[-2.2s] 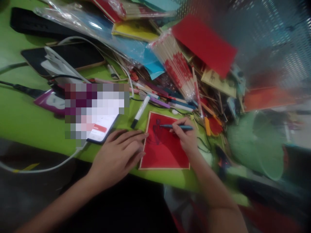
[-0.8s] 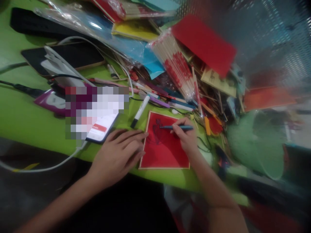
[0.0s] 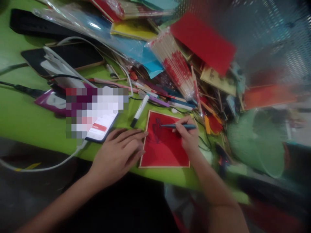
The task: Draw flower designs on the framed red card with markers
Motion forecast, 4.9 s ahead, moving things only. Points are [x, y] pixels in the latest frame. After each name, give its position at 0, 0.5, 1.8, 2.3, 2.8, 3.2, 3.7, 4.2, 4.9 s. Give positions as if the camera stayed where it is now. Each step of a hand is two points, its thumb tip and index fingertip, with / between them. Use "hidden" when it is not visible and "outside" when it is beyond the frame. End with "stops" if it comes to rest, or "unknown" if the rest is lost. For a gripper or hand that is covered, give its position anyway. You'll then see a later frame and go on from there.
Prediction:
teal blue marker pen: [178, 126] [178, 127] [177, 129] [177, 131] [177, 131] [178, 128] [177, 128] [176, 132] [175, 134]
right hand: [176, 122]/[178, 126] [175, 124]/[177, 127] [173, 126]/[175, 129] [172, 128]/[174, 131] [172, 128]/[175, 131] [174, 125]/[176, 128] [173, 125]/[175, 128] [172, 129]/[174, 131] [170, 132]/[173, 134]

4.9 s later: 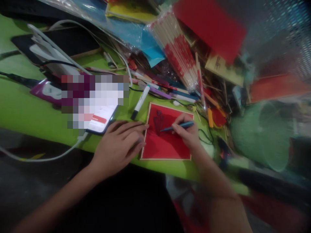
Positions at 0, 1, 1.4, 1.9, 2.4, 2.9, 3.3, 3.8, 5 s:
teal blue marker pen: [177, 127] [178, 118] stops
right hand: [171, 124]/[174, 126] [176, 118]/[177, 117] [173, 117]/[175, 117] [173, 117]/[174, 118] stops

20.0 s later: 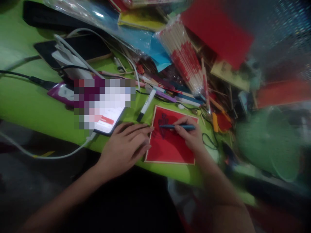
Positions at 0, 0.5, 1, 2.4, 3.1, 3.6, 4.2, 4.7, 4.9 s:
teal blue marker pen: [177, 127] [177, 126] [177, 128] [178, 129] [180, 133] [179, 132] stops
right hand: [174, 126]/[175, 125] [174, 126]/[175, 125] [174, 126]/[176, 126] [174, 127]/[176, 128] [175, 130]/[177, 132] [174, 129]/[176, 131] [174, 129]/[176, 131] [175, 130]/[177, 132] [175, 128]/[176, 129]

